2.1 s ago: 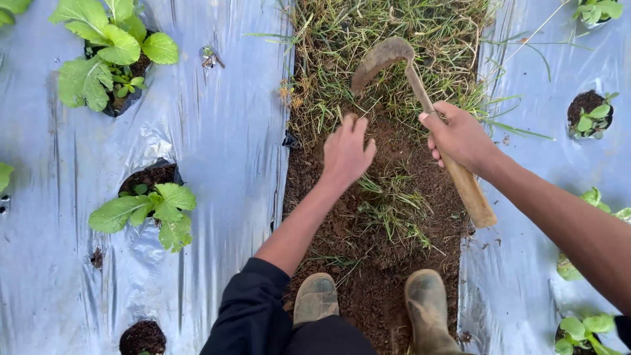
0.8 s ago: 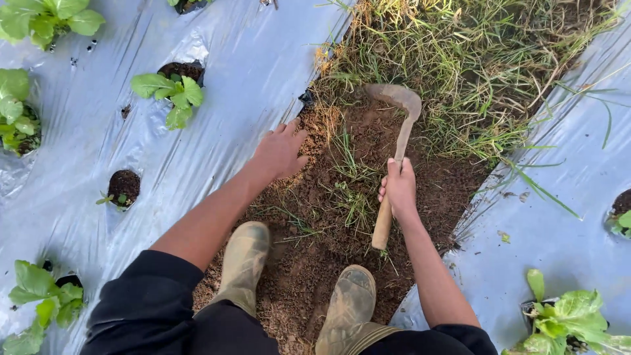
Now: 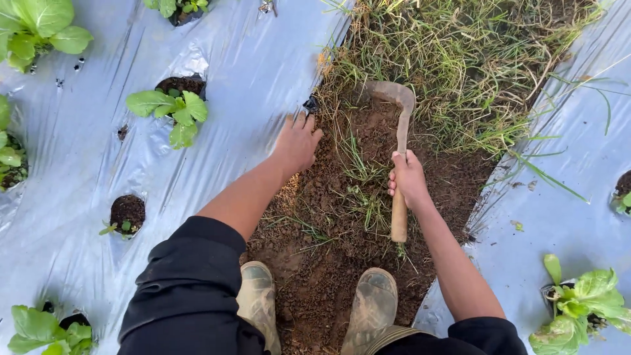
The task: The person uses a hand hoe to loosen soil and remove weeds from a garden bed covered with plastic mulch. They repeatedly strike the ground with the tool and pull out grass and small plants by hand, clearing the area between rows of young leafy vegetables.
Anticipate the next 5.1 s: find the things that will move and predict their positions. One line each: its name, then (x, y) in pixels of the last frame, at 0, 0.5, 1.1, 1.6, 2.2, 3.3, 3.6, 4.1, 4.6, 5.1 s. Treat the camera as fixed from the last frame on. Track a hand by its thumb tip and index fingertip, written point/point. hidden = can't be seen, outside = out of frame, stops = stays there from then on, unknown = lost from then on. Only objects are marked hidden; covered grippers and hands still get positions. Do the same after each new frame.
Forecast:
curved hand hoe with wooden handle: (402, 138) (398, 146) (390, 147) (382, 142) (390, 154) (403, 132) (395, 146) (390, 167) (428, 140) (415, 142)
left hand: (314, 158)/(317, 134) (311, 154)/(320, 122) (310, 154)/(320, 123) (318, 150)/(320, 118) (316, 144)/(318, 114) (314, 144)/(317, 115) (312, 140)/(316, 115) (312, 140)/(316, 117) (352, 192)/(353, 165) (343, 184)/(344, 165)
right hand: (396, 153)/(391, 158) (392, 161)/(388, 164) (386, 161)/(381, 166) (377, 156)/(372, 161) (386, 169)/(381, 172) (396, 151)/(389, 153) (392, 166)/(389, 168) (391, 187)/(391, 187) (419, 162)/(416, 164) (407, 160)/(403, 162)

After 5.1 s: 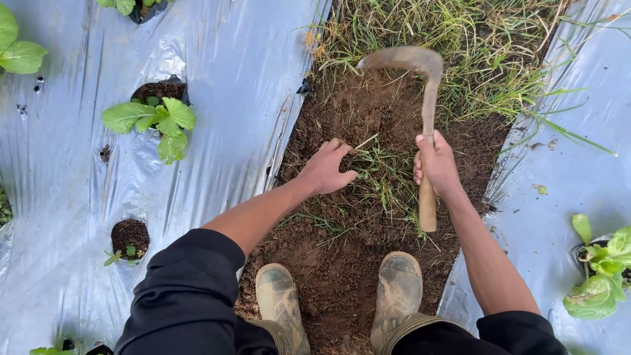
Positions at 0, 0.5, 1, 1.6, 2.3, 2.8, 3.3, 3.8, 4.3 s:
curved hand hoe with wooden handle: (428, 118) (423, 144) (418, 144) (454, 134) (451, 162) (439, 179) (459, 179) (542, 165) (565, 158)
left hand: (355, 174)/(352, 152) (350, 168)/(347, 146) (343, 162)/(338, 142) (383, 188)/(375, 156) (369, 170)/(362, 138) (371, 156)/(364, 121) (399, 176)/(391, 156) (450, 183)/(455, 166) (481, 118)/(501, 106)
right hand: (421, 139)/(416, 142) (418, 163)/(415, 165) (415, 161)/(413, 159) (442, 156)/(437, 159) (447, 185)/(443, 187) (442, 206)/(441, 209) (452, 200)/(449, 201) (506, 179)/(509, 181) (522, 166)/(528, 169)

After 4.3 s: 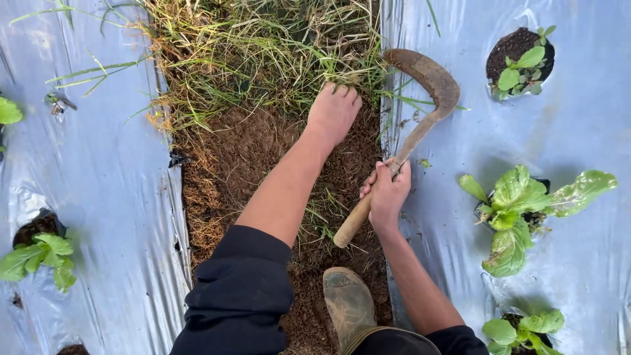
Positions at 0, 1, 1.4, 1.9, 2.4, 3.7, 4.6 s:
curved hand hoe with wooden handle: (412, 141) (388, 150) (382, 198) (377, 204) (392, 200) (380, 189) (376, 191)
left hand: (340, 123)/(356, 102) (340, 120)/(325, 134) (334, 122)/(329, 130) (332, 122)/(325, 123) (330, 125)/(322, 128) (321, 128)/(317, 135) (308, 131)/(298, 133)
right hand: (379, 163)/(385, 164) (363, 172)/(363, 171) (352, 210)/(351, 210) (346, 216)/(344, 212) (358, 207)/(358, 206) (347, 200)/(347, 195) (345, 204)/(345, 196)

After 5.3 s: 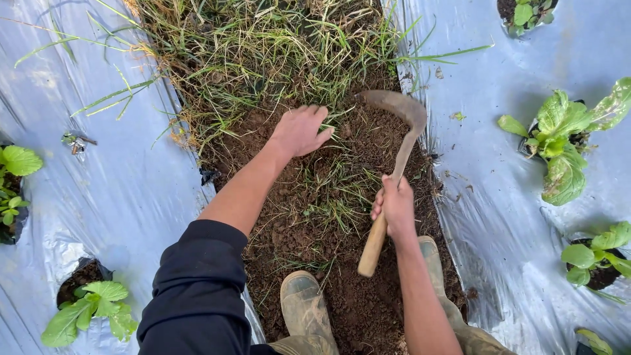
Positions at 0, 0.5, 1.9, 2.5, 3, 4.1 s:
curved hand hoe with wooden handle: (402, 158) (437, 151) (393, 154) (399, 152) (383, 146) (398, 140)
left hand: (332, 130)/(323, 121) (358, 159)/(354, 145) (336, 116)/(333, 103) (325, 104)/(329, 75) (317, 123)/(318, 104) (311, 117)/(311, 97)
right hand: (385, 179)/(380, 180) (414, 170)/(406, 178) (382, 171)/(377, 184) (385, 172)/(382, 182) (371, 163)/(369, 175) (383, 163)/(378, 170)

